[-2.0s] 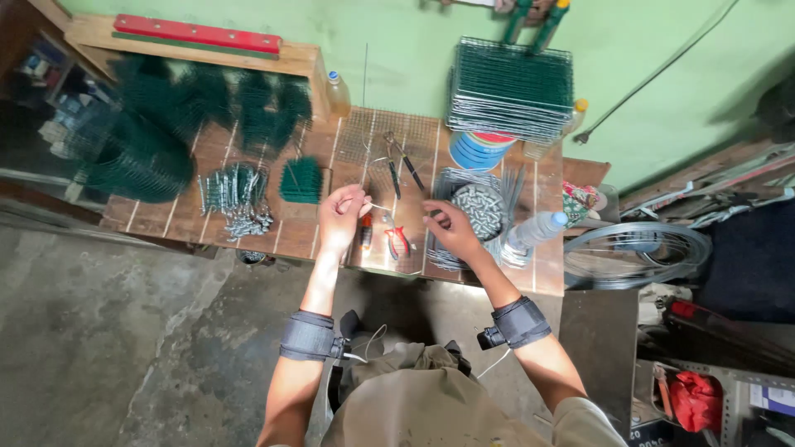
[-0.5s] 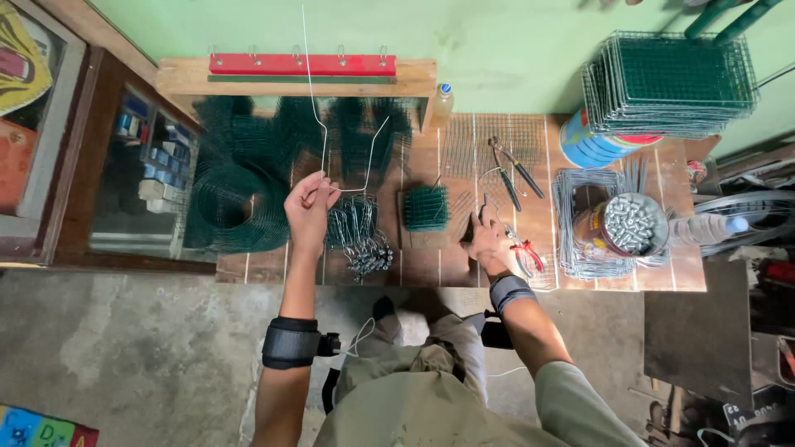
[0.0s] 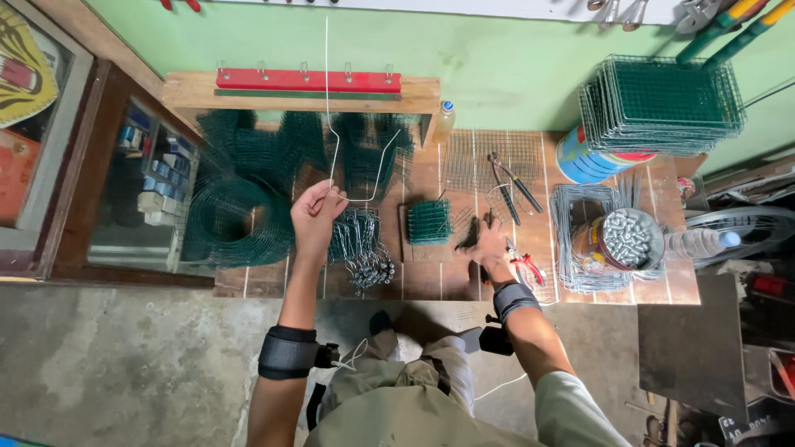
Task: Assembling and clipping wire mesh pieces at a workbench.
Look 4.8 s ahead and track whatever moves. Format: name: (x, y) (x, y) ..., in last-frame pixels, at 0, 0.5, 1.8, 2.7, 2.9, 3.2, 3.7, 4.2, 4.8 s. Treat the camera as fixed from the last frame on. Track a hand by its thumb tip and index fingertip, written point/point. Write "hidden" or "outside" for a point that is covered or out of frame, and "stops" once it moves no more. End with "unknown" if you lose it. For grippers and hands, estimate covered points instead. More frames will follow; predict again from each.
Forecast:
bent wire frame with long tail: (335, 151) (254, 225) (271, 254) (273, 264) (273, 263) (257, 262) (260, 267) (241, 275) (226, 288)
small wire mesh piece: (470, 223) (358, 237) (304, 275) (299, 283) (299, 283) (287, 286) (286, 289) (272, 295) (257, 306)
left hand: (333, 192)/(334, 182) (256, 264)/(255, 253) (266, 290)/(268, 284) (269, 303)/(265, 290) (268, 306)/(264, 290) (256, 307)/(251, 291) (256, 313)/(253, 300) (245, 320)/(239, 307) (229, 332)/(225, 319)
right hand: (458, 254)/(479, 217) (352, 258)/(364, 213) (292, 297)/(317, 235) (331, 273)/(330, 257) (329, 273)/(329, 257) (317, 287)/(319, 258) (308, 289)/(315, 262) (300, 297)/(313, 264) (286, 299)/(297, 275)

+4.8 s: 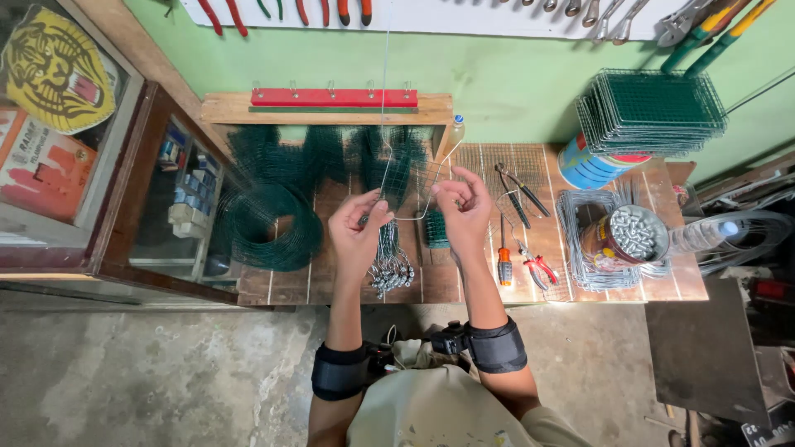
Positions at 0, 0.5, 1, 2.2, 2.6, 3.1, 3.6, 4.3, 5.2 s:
bent wire frame with long tail: (388, 164) (401, 153) (400, 152) (428, 155) (458, 144) (486, 141) (481, 140) (473, 110) (440, 112)
small wire mesh piece: (409, 189) (410, 190) (408, 186) (437, 189) (462, 178) (489, 175) (490, 171) (480, 145) (438, 148)
left hand: (383, 205)/(381, 192) (381, 199)/(374, 183) (376, 194)/(366, 177) (403, 193)/(398, 173) (466, 192)/(425, 148) (497, 195)/(461, 144) (501, 196)/(460, 140) (481, 155)/(469, 113) (425, 183)/(410, 135)
right hand: (437, 190)/(451, 170) (441, 192)/(446, 172) (440, 194)/(447, 172) (465, 196)/(460, 179) (491, 189)/(489, 169) (521, 180)/(515, 163) (520, 176)/(516, 156) (514, 153)/(515, 132) (473, 161)/(474, 143)

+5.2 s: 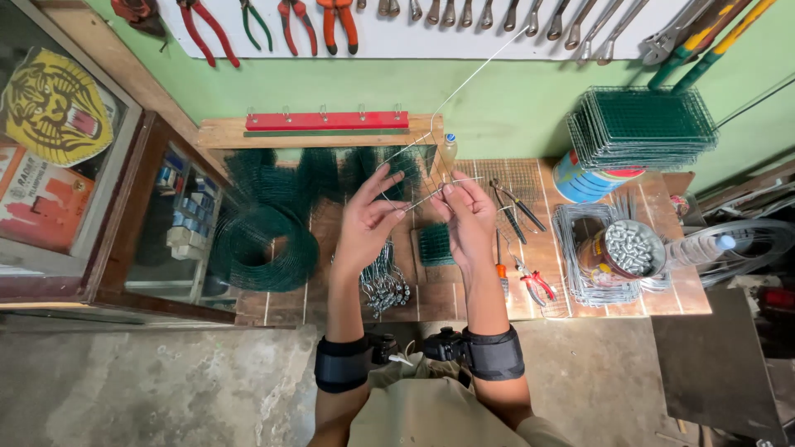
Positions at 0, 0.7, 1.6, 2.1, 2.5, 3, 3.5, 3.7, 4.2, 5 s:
bent wire frame with long tail: (415, 143) (412, 148) (409, 149) (418, 147) (415, 150) (439, 155) (451, 158) (454, 158) (458, 157) (459, 167)
small wire mesh piece: (414, 178) (407, 181) (405, 183) (412, 181) (412, 183) (436, 187) (454, 191) (457, 190) (462, 191) (464, 202)
left hand: (401, 213)/(385, 166) (389, 216)/(378, 171) (396, 218)/(380, 176) (411, 213)/(385, 174) (421, 208)/(404, 174) (447, 208)/(428, 166) (466, 210)/(447, 167) (469, 210)/(450, 168) (469, 210)/(449, 167) (478, 224)/(450, 175)
right hand: (450, 190)/(452, 172) (440, 198)/(444, 178) (444, 198)/(446, 181) (451, 196)/(453, 179) (450, 196)/(450, 182) (470, 201)/(470, 186) (485, 200)/(484, 184) (488, 201)/(486, 183) (500, 198)/(492, 183) (507, 204)/(504, 187)

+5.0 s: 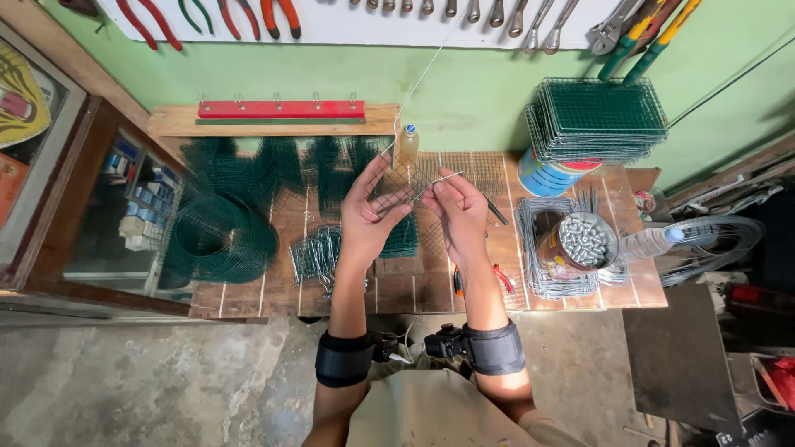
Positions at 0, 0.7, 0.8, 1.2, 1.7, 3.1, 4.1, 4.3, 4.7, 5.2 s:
bent wire frame with long tail: (389, 148) (379, 153) (379, 155) (374, 154) (375, 155) (388, 161) (395, 158) (398, 158) (397, 154) (387, 153)
left hand: (407, 206)/(379, 156) (400, 215)/(370, 162) (399, 216)/(370, 163) (396, 215)/(365, 162) (398, 214)/(365, 164) (399, 221)/(374, 164) (404, 219)/(381, 164) (407, 218)/(387, 163) (406, 215)/(382, 161) (400, 212)/(375, 162)
right hand: (440, 187)/(439, 169) (434, 193)/(432, 177) (434, 194)/(432, 178) (432, 196)/(428, 179) (433, 195)/(430, 178) (436, 211)/(430, 197) (440, 207)/(451, 173) (442, 203)/(453, 173) (442, 200)/(457, 176) (457, 240)/(462, 232)

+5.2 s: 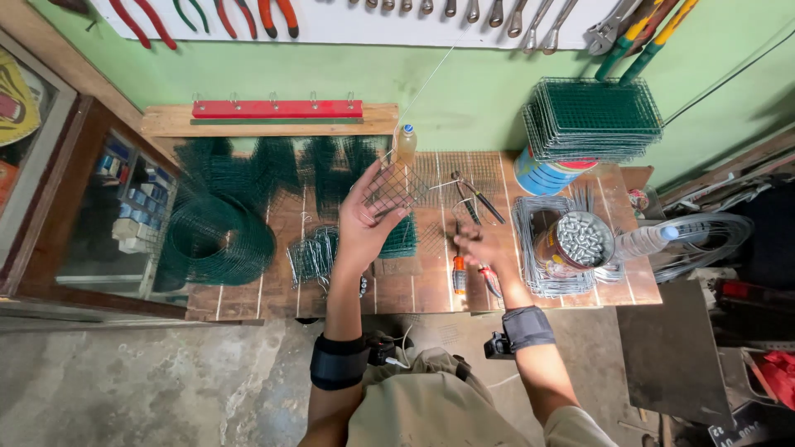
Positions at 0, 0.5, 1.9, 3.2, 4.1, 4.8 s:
bent wire frame with long tail: (390, 151) (381, 154) (357, 135) (350, 136) (342, 149) (337, 158)
small wire mesh piece: (396, 189) (392, 189) (372, 174) (361, 167) (353, 180) (346, 188)
red-handled needle-nose pliers: (488, 276) (488, 276) (460, 206) (407, 179) (396, 195) (389, 205)
left hand: (403, 210)/(377, 160) (397, 209)/(371, 165) (374, 194)/(345, 148) (364, 188)/(341, 145) (353, 199)/(337, 159) (346, 206)/(330, 167)
right hand: (457, 238)/(462, 230) (446, 273)/(461, 259) (485, 183)/(454, 187) (402, 177)/(405, 179) (391, 192)/(394, 197) (383, 202)/(387, 202)

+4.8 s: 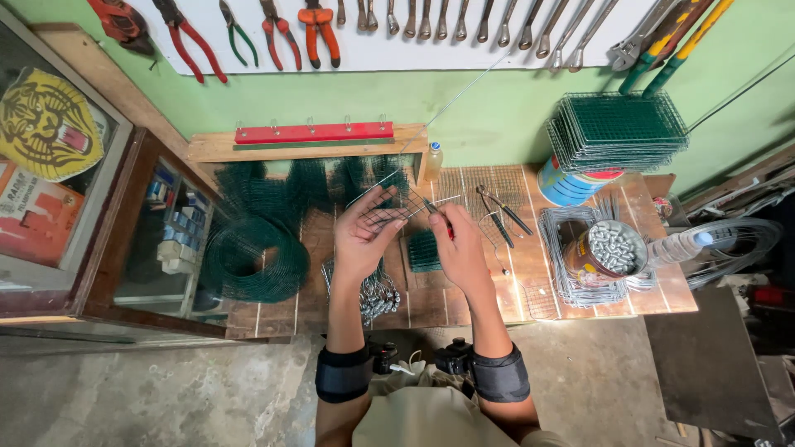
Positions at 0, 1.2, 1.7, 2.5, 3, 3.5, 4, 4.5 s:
bent wire frame with long tail: (388, 176) (377, 172) (398, 175) (378, 176) (398, 196) (399, 201) (400, 199) (385, 183)
red-handled needle-nose pliers: (441, 220) (442, 217) (452, 215) (438, 217) (435, 222) (433, 224) (433, 226) (434, 235)
left hand: (397, 222)/(381, 185) (390, 235)/(365, 182) (398, 239)/(385, 183) (393, 222)/(373, 191) (399, 226)/(393, 208) (398, 226)/(398, 213) (397, 226)/(395, 210) (403, 229)/(380, 191)
right hand: (434, 217)/(437, 217) (421, 217)/(439, 210) (431, 226)/(449, 204) (437, 206)/(437, 225) (440, 210)/(430, 235) (437, 209)/(425, 230) (437, 211)/(424, 232) (441, 211)/(430, 237)

